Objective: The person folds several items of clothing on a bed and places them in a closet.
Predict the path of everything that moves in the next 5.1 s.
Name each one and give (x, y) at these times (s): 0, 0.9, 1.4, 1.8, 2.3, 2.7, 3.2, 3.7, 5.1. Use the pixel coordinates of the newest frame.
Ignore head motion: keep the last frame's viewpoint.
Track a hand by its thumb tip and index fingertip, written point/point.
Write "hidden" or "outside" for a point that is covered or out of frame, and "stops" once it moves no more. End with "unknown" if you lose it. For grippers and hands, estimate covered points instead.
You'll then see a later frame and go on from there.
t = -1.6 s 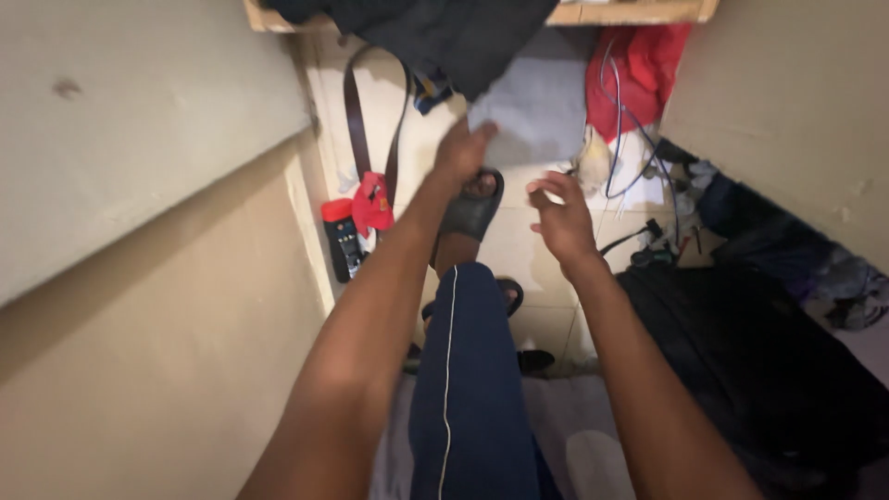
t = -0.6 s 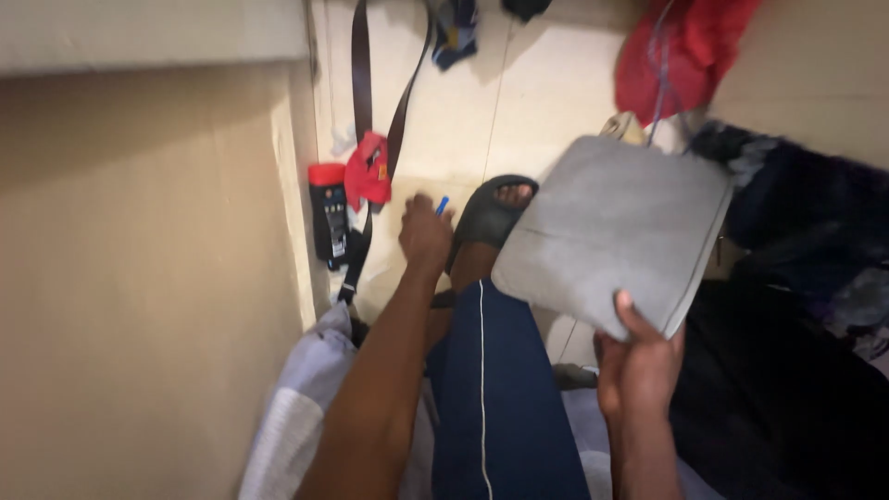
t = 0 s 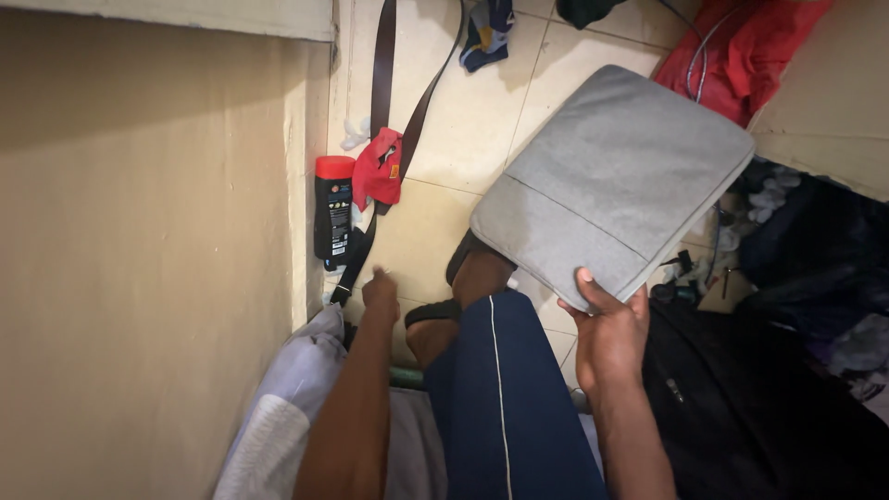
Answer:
grey laptop sleeve: (614, 187) (584, 323) (722, 358) outside outside stops
blue pen: (565, 155) outside hidden hidden hidden hidden hidden hidden hidden
left hand: (379, 269)/(390, 284) outside (538, 429)/(526, 410) outside outside outside outside outside outside
right hand: (583, 272)/(612, 251) (693, 445)/(698, 428) outside outside outside outside outside outside outside

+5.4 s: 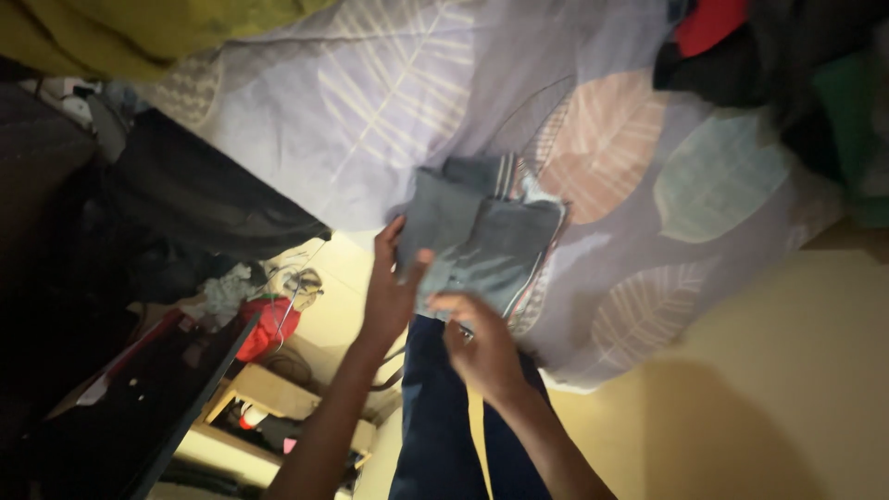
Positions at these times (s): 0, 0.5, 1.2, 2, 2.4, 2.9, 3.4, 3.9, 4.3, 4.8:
blue-grey shirt with patterned stripe: (479, 239) (473, 233) (441, 236) (512, 239) (560, 213) (527, 225) (544, 238) (548, 366) (602, 247) (593, 257)
left hand: (426, 255)/(401, 214) (419, 261)/(391, 213) (363, 248)/(341, 225) (325, 143)/(340, 120) (459, 142)/(426, 86) (398, 149)/(377, 147) (391, 176)/(372, 148) (405, 218)/(407, 197) (501, 123)/(468, 93) (476, 160)/(439, 159)
right hand: (448, 322)/(433, 302) (448, 240)/(480, 233) (484, 268)/(507, 249) (646, 326)/(652, 301) (647, 287)/(635, 302) (603, 312)/(598, 323) (605, 358)/(630, 347) (698, 428)/(681, 420) (693, 299)/(717, 297) (673, 302)/(688, 307)

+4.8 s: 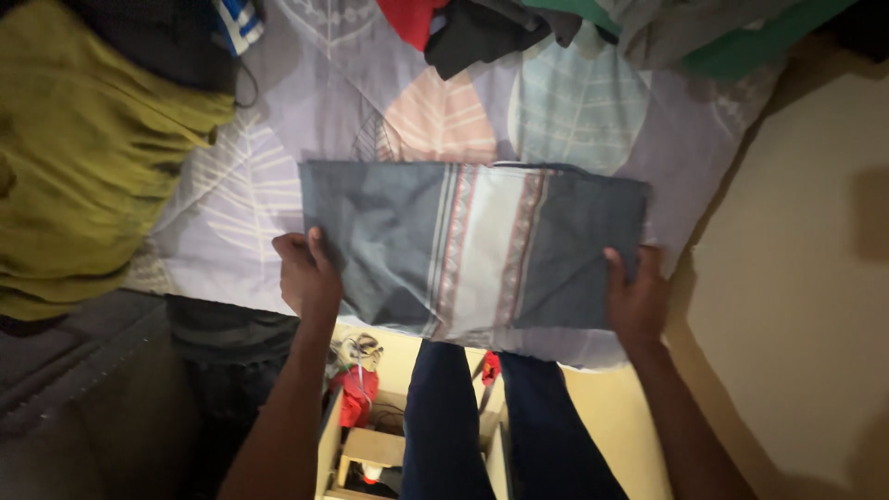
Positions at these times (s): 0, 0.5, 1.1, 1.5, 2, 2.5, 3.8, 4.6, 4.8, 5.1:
blue-grey shirt with patterned stripe: (475, 250) (480, 243) (544, 237) (562, 261) (548, 286) (338, 427) outside outside stops
left hand: (315, 228)/(300, 238) (324, 228)/(316, 237) (641, 270)/(625, 260) (556, 260)/(529, 235) (507, 309)/(489, 294) outside/(313, 471) outside outside outside outside
right hand: (607, 249)/(637, 245) (457, 342)/(486, 281) (454, 333)/(492, 316) (613, 337)/(644, 342) (600, 294)/(592, 290) unknown

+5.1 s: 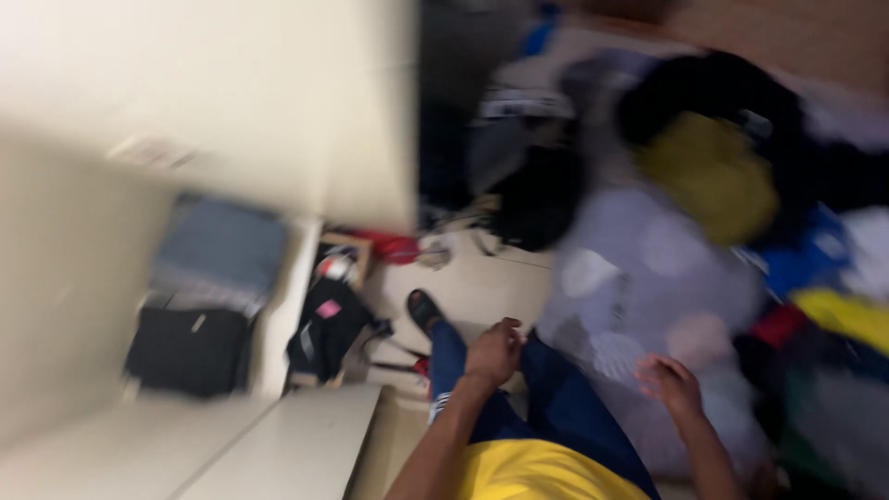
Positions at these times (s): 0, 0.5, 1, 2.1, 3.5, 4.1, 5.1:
bundle of green and grey clothes: (840, 424) (840, 424) (840, 424) (748, 384) (675, 337) (838, 185) (799, 214)
black sweatpants with blue lettering: (844, 497) (844, 497) (844, 497) (844, 497) (742, 401) (749, 394) (766, 362)
left hand: (520, 339)/(513, 327) (635, 408)/(626, 396) (685, 343)/(689, 321) (690, 325)/(687, 298) (714, 323)/(700, 318) (837, 275)/(851, 274) (714, 308)/(726, 289)
right hand: (647, 357)/(642, 357) (680, 425)/(669, 420) (803, 453)/(813, 486) (776, 402)/(815, 426) (731, 362)/(752, 384) (729, 375)/(749, 401) (730, 340)/(743, 329)

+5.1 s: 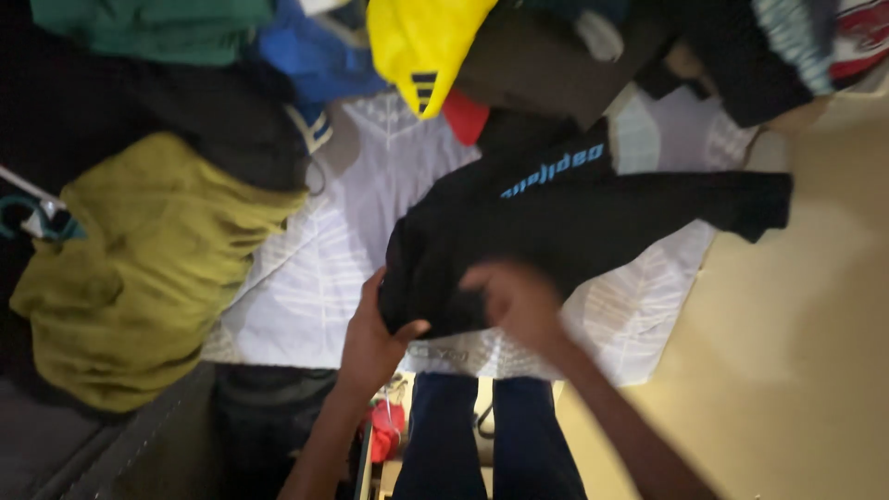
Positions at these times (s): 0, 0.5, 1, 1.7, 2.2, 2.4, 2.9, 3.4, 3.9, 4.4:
black sweatpants with blue lettering: (535, 229) (514, 238) (443, 299) (476, 285) (481, 285) (466, 288) (471, 271) (467, 274) (457, 220) (459, 221)
left hand: (421, 326)/(383, 273) (358, 323)/(368, 290) (233, 465)/(253, 393) (285, 348)/(300, 331) (326, 296)/(297, 283) (305, 304)/(270, 288) (323, 292)/(276, 273) (315, 294)/(289, 282) (281, 162)/(248, 140) (434, 316)/(439, 278)
right hand: (485, 309)/(463, 279) (588, 233)/(545, 163) (727, 278)/(746, 242) (631, 346)/(638, 337) (651, 304)/(662, 265) (655, 323)/(666, 312) (643, 317)/(655, 297) (662, 315)/(667, 309) (780, 216)/(767, 216) (647, 352)/(667, 315)

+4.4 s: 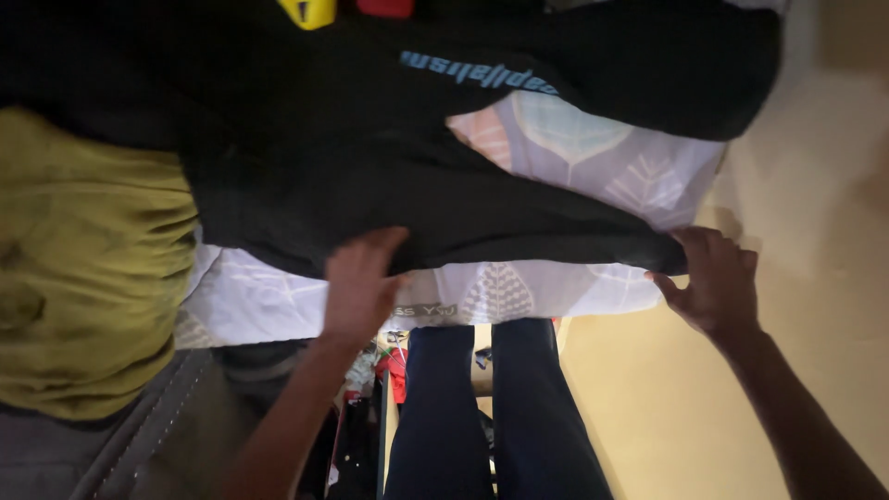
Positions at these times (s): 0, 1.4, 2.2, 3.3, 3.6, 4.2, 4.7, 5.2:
black sweatpants with blue lettering: (410, 160) (481, 187) (436, 197) (483, 244) (476, 244) (473, 250) (384, 220) (309, 199)
left hand: (398, 276)/(394, 233) (474, 144)/(477, 114) (229, 291)/(208, 297) (224, 347)/(225, 319) (271, 329)/(284, 293) (315, 272)/(290, 216) (170, 312)/(107, 213) (223, 249)/(182, 177)
right hand: (649, 279)/(672, 234) (722, 230)/(740, 209) (674, 278)/(695, 269) (772, 286)/(759, 246) (695, 304)/(681, 266) (673, 244)/(691, 220) (647, 227)/(654, 219) (573, 210)/(588, 199)

